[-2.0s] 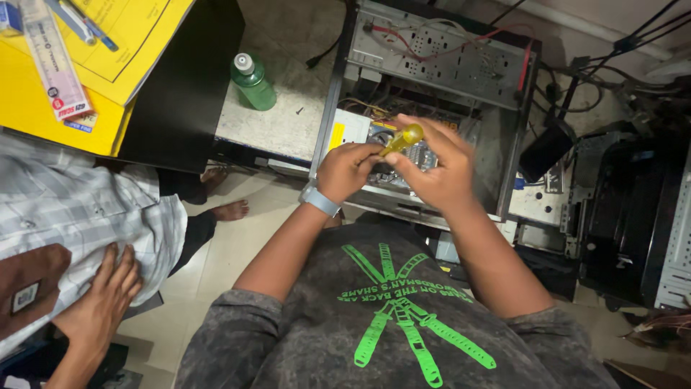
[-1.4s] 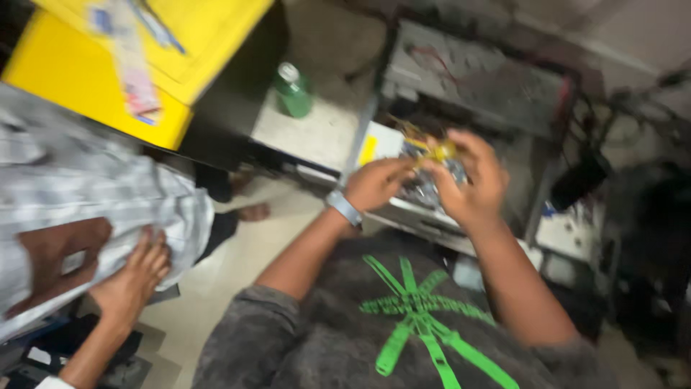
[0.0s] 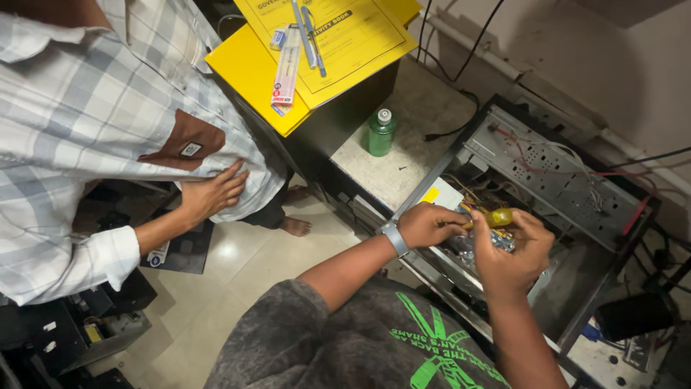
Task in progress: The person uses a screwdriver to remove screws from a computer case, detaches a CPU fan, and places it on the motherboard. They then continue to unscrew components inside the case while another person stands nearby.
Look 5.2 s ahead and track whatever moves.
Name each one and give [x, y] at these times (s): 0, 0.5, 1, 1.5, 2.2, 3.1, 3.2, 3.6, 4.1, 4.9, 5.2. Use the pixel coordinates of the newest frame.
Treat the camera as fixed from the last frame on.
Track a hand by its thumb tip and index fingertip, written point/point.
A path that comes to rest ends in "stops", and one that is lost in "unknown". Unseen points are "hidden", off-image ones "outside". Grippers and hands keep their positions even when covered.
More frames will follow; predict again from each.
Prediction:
yellow screwdriver: [489, 219] [485, 219] [497, 208] [500, 214] [496, 217] [511, 222] [516, 227] [518, 218] [507, 238] [499, 238] [508, 228]
left hand: [463, 233]/[467, 221] [465, 236]/[469, 224] [465, 230]/[468, 222] [466, 228]/[469, 220] [466, 230]/[470, 222] [470, 229]/[472, 221] [470, 235]/[470, 225] [468, 233]/[472, 226] [466, 242]/[470, 231] [463, 243]/[464, 237] [468, 238]/[469, 232]
right hand: [478, 216]/[519, 217] [488, 219]/[504, 197] [487, 214]/[514, 195] [485, 215]/[514, 194] [488, 227]/[508, 200] [496, 218]/[500, 215] [508, 223]/[495, 226] [516, 207]/[501, 220] [531, 244]/[503, 252] [477, 236]/[492, 248] [480, 216]/[490, 235]

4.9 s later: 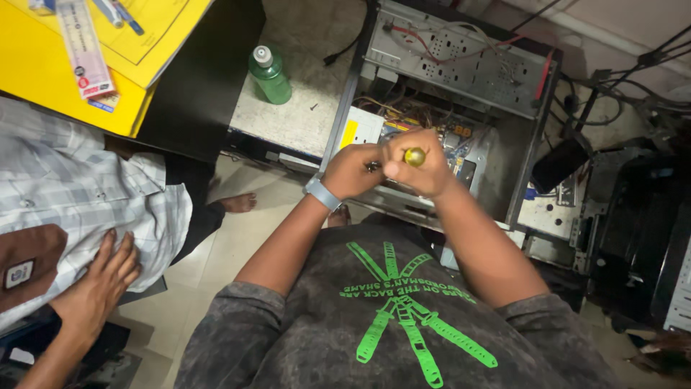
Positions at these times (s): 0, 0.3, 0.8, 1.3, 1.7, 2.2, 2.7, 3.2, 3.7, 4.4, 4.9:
yellow screwdriver: [413, 157] [418, 143] [411, 146] [413, 124] [415, 131] [412, 132] [417, 148] [417, 161] [416, 152] [418, 134] [416, 141]
left hand: [388, 171]/[388, 163] [391, 163]/[391, 156] [392, 165]/[389, 153] [392, 151]/[393, 143] [389, 159]/[389, 143] [392, 157]/[387, 145] [386, 171]/[388, 162] [385, 172]/[391, 159] [385, 163]/[388, 156] [394, 159]/[395, 150] [388, 161]/[386, 157]
right hand: [389, 165]/[411, 170] [385, 142]/[404, 157] [380, 152]/[402, 161] [388, 129]/[400, 132] [391, 148]/[416, 146] [403, 147]/[399, 135] [382, 163]/[410, 161] [382, 168]/[413, 169] [385, 153]/[404, 149] [403, 142]/[414, 127] [432, 141]/[402, 145]

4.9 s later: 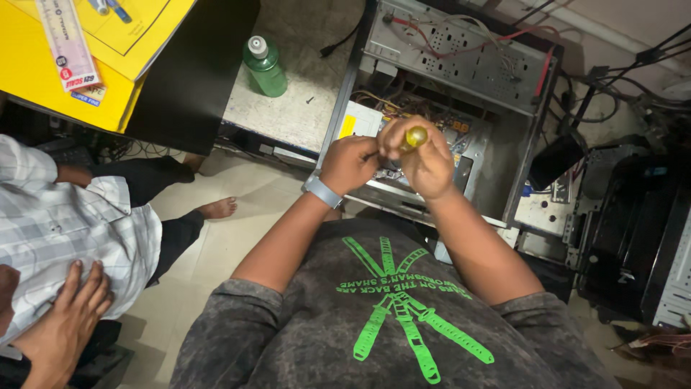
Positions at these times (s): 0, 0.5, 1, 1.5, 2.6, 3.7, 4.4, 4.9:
yellow screwdriver: [413, 137] [416, 135] [412, 139] [412, 136] [412, 132] [411, 145] [399, 129] [457, 137]
left hand: [384, 157]/[381, 153] [385, 156]/[384, 150] [385, 157]/[385, 148] [390, 157]/[385, 149] [390, 153]/[388, 139] [382, 163]/[387, 160] [384, 160]/[378, 144] [393, 157]/[392, 141]
right hand: [429, 138]/[398, 141] [430, 137]/[397, 135] [419, 150]/[393, 141] [420, 148]/[398, 133] [406, 140]/[411, 126] [424, 135]/[400, 138] [410, 142]/[382, 127] [481, 138]/[444, 138]

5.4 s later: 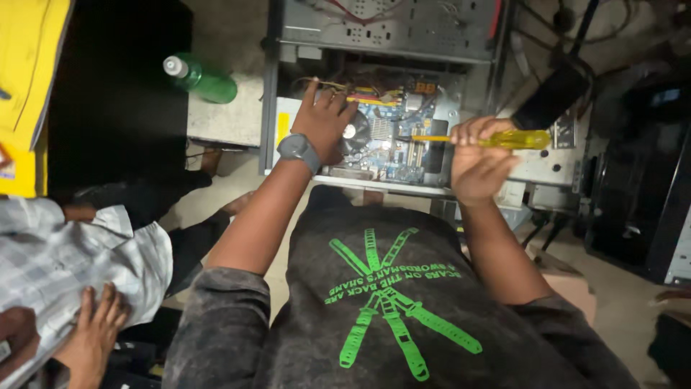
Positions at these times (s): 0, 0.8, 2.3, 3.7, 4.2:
yellow screwdriver: [486, 139] [499, 144] [500, 150] [501, 146] [481, 140]
round black CPU fan with heatsink: [348, 132] [357, 125] [329, 146] [343, 169] [366, 174]
left hand: [337, 147]/[356, 99] [357, 153]/[364, 97] [308, 186]/[321, 88] [357, 217]/[310, 114] [383, 213]/[342, 109]
right hand: [525, 157]/[487, 135] [531, 156]/[504, 139] [539, 134]/[506, 152] [534, 127]/[503, 145] [504, 124]/[483, 140]

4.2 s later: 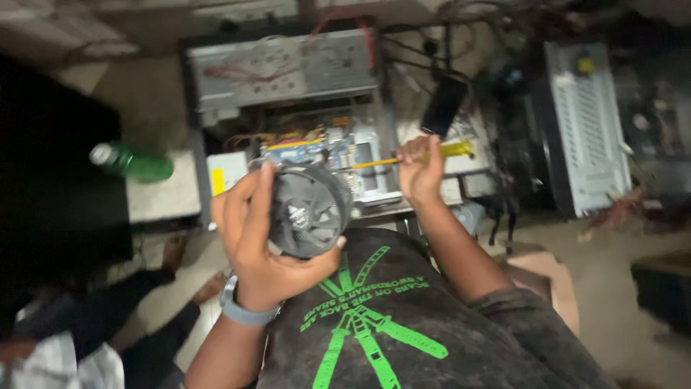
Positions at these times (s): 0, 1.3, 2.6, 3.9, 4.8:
yellow screwdriver: [423, 156] [425, 171] [422, 172] [403, 179] [499, 193]
round black CPU fan with heatsink: [307, 210] [311, 223] [291, 225] [248, 103] [303, 77]
left hand: [337, 239]/[270, 163] [327, 258]/[303, 239] [314, 252]/[271, 186] [263, 131]/[236, 67] [252, 185]/[225, 153]
right hand: [437, 137]/[425, 155] [441, 152]/[425, 167] [440, 152]/[423, 167] [427, 157]/[412, 175] [545, 193]/[502, 194]

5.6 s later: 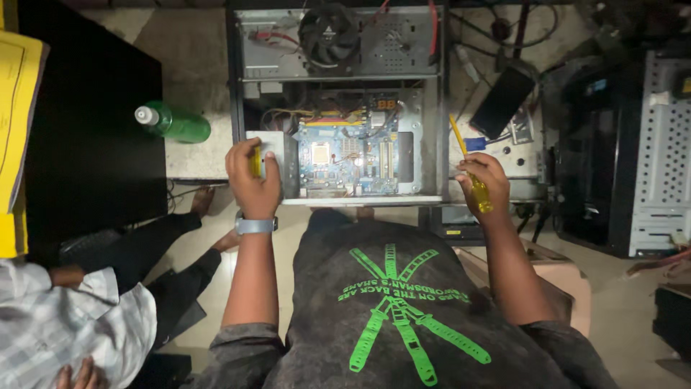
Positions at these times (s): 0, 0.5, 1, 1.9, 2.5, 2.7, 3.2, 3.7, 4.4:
yellow screwdriver: [471, 171] [473, 171] hidden hidden hidden hidden [493, 148] [593, 168] [485, 186]
open computer case with blue motherboard: [339, 99] [349, 98] [356, 95] [354, 99] [358, 100] [356, 102] [346, 95] stops
left hand: [269, 156]/[257, 141] [288, 161]/[286, 152] [286, 160]/[281, 148] [376, 182]/[365, 164] [374, 184]/[360, 174] [375, 181]/[358, 163] [337, 177]/[332, 168] [327, 161]/[338, 139] [324, 158]/[332, 141]
right hand: [454, 173]/[462, 165] [465, 166]/[466, 154] [479, 149]/[469, 141] [462, 138]/[459, 145] [463, 148]/[464, 145] [462, 148]/[463, 145] [484, 152]/[486, 146] [631, 204]/[605, 182] [499, 188]/[485, 189]

